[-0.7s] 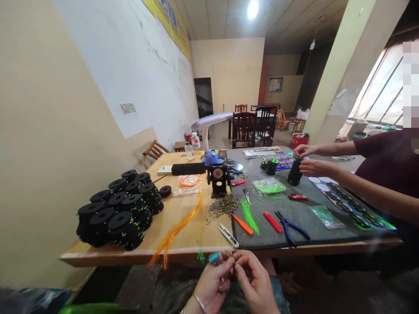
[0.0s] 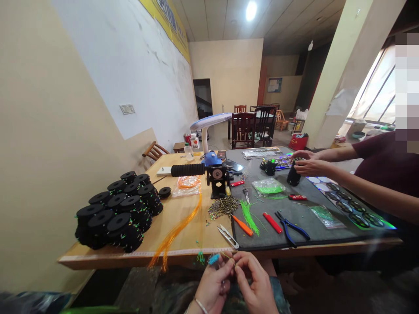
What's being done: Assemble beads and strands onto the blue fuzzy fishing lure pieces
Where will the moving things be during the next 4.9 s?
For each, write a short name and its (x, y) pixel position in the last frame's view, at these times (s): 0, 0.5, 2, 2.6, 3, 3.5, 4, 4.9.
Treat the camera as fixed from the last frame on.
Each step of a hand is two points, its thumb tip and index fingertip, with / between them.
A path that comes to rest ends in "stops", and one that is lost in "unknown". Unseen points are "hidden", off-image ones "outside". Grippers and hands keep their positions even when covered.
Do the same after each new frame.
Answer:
blue fuzzy lure piece with thin strand: (214, 259) (214, 260) (212, 257) (178, 272) (159, 293) (153, 298) (158, 283) hidden
left hand: (234, 259)/(233, 258) (235, 260)/(232, 257) (233, 255)/(232, 253) (201, 265)/(200, 265) (181, 278)/(182, 285) (174, 279)/(175, 286) (179, 264)/(183, 269) unknown
right hand: (238, 267)/(237, 275) (239, 268)/(238, 276) (253, 258)/(251, 261) (268, 239)/(268, 240) (229, 260)/(226, 256) (192, 249)/(188, 252) (199, 252)/(193, 254) (199, 218)/(194, 219)

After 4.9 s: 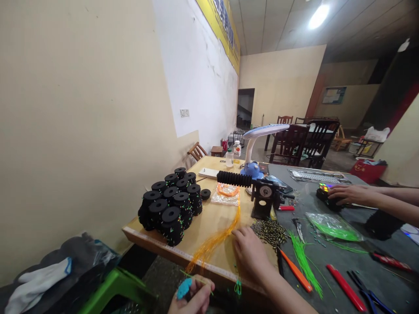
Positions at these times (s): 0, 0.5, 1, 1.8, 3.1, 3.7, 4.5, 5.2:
blue fuzzy lure piece with thin strand: hidden hidden hidden (167, 275) hidden (227, 283) (242, 303) (223, 273)
right hand: (239, 238)/(233, 236) (230, 232)/(229, 233) (235, 234)/(234, 238) (242, 235)/(238, 240) (253, 259)/(253, 265) (256, 272)/(250, 268) (247, 261)/(249, 267) (253, 292)/(255, 302)

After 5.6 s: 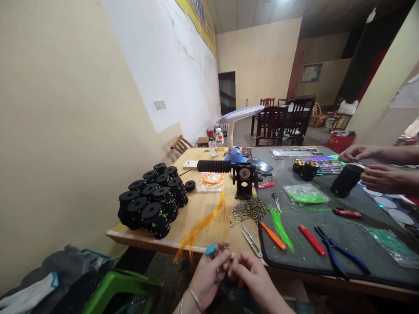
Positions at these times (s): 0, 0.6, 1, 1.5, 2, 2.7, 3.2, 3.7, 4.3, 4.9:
blue fuzzy lure piece with thin strand: (211, 250) (211, 250) (211, 249) (211, 249) (211, 249) (211, 249) (211, 245) (211, 231) (213, 225) (211, 222)
left hand: (229, 250)/(228, 245) (230, 250)/(228, 243) (229, 250)/(228, 244) (229, 251)/(229, 244) (229, 251)/(228, 243) (229, 251)/(228, 243) (228, 245)/(226, 237) (227, 229)/(223, 224) (229, 225)/(225, 221) (227, 221)/(223, 218)
right hand: (230, 264)/(235, 270) (229, 264)/(232, 270) (228, 265)/(232, 271) (229, 265)/(233, 271) (229, 265)/(233, 271) (229, 265)/(232, 270) (230, 248)/(231, 258) (224, 235)/(229, 243) (227, 237)/(227, 236) (227, 231)/(226, 234)

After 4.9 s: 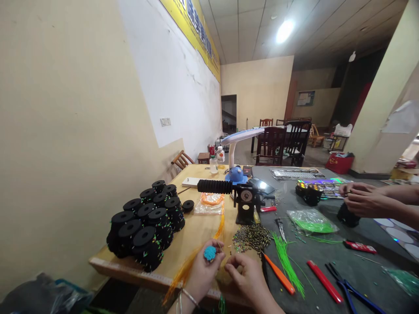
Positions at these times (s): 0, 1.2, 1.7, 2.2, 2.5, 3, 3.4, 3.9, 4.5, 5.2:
blue fuzzy lure piece with thin strand: (209, 253) (213, 253) (215, 254) (217, 253) (226, 262) (227, 263) (233, 268) (232, 276) (233, 280) (240, 277)
red lighter: (325, 282) (325, 282) (325, 282) (325, 282) (325, 282) (325, 282) (325, 282) (325, 282) (319, 265) (269, 290)
left hand: (227, 252)/(222, 248) (227, 253)/(224, 248) (229, 255)/(226, 250) (231, 255)/(227, 250) (234, 269)/(237, 264) (237, 269)/(239, 267) (247, 264)/(245, 265) (240, 273)/(240, 277) (240, 277)/(242, 283) (248, 276)/(252, 281)
right hand: (227, 265)/(225, 268) (229, 266)/(227, 264) (231, 264)/(229, 267) (231, 263)/(229, 259) (235, 238)/(234, 242) (240, 243)/(239, 248) (247, 256)/(242, 258) (276, 270)/(269, 269) (324, 271)/(320, 274) (265, 262)/(267, 294)

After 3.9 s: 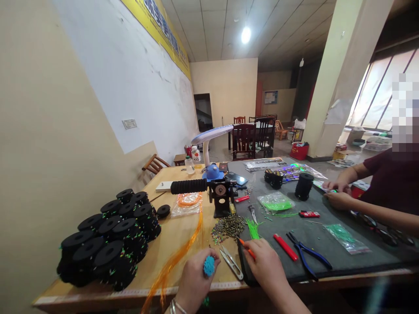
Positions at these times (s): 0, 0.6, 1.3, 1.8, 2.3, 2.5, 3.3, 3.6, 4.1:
red lighter: (285, 247) (279, 235) (240, 267) (240, 267) (263, 248) (279, 238) (281, 248) stops
left hand: (216, 261)/(217, 264) (216, 264)/(218, 269) (222, 261)/(225, 264) (223, 260)/(225, 265) (225, 262)/(223, 266) (224, 261)/(221, 265) (229, 268)/(223, 274) (225, 265)/(222, 271) (217, 270)/(217, 270)
right hand: (247, 248)/(242, 249) (284, 238)/(281, 242) (237, 245)/(241, 271) (237, 245)/(240, 272) (261, 241)/(260, 256) (279, 239)/(280, 241) (227, 254)/(230, 264) (230, 258)/(228, 252) (230, 253)/(232, 261)

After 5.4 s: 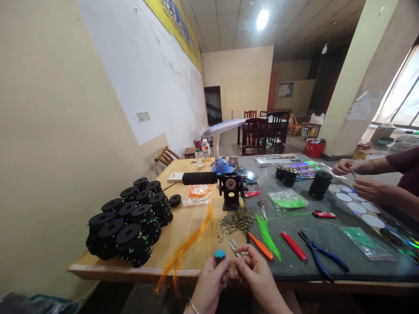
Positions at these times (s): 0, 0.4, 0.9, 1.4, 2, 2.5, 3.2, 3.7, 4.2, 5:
blue fuzzy lure piece with thin strand: (219, 255) (220, 255) (221, 255) (215, 260) (206, 244) (203, 232) (209, 233) (201, 224) hidden hidden
left hand: (232, 256)/(227, 264) (232, 254)/(227, 263) (232, 257)/(227, 265) (232, 261)/(228, 263) (220, 242)/(220, 244) (217, 233)/(215, 235) (227, 234)/(223, 238) (216, 219)/(211, 226) unknown
right hand: (235, 256)/(236, 255) (234, 261)/(234, 256) (234, 259)/(234, 253) (238, 254)/(232, 252) (222, 271)/(221, 275) (232, 254)/(234, 264) (225, 244)/(226, 256) (218, 243)/(219, 254) (223, 244)/(221, 241) (226, 247)/(230, 254)

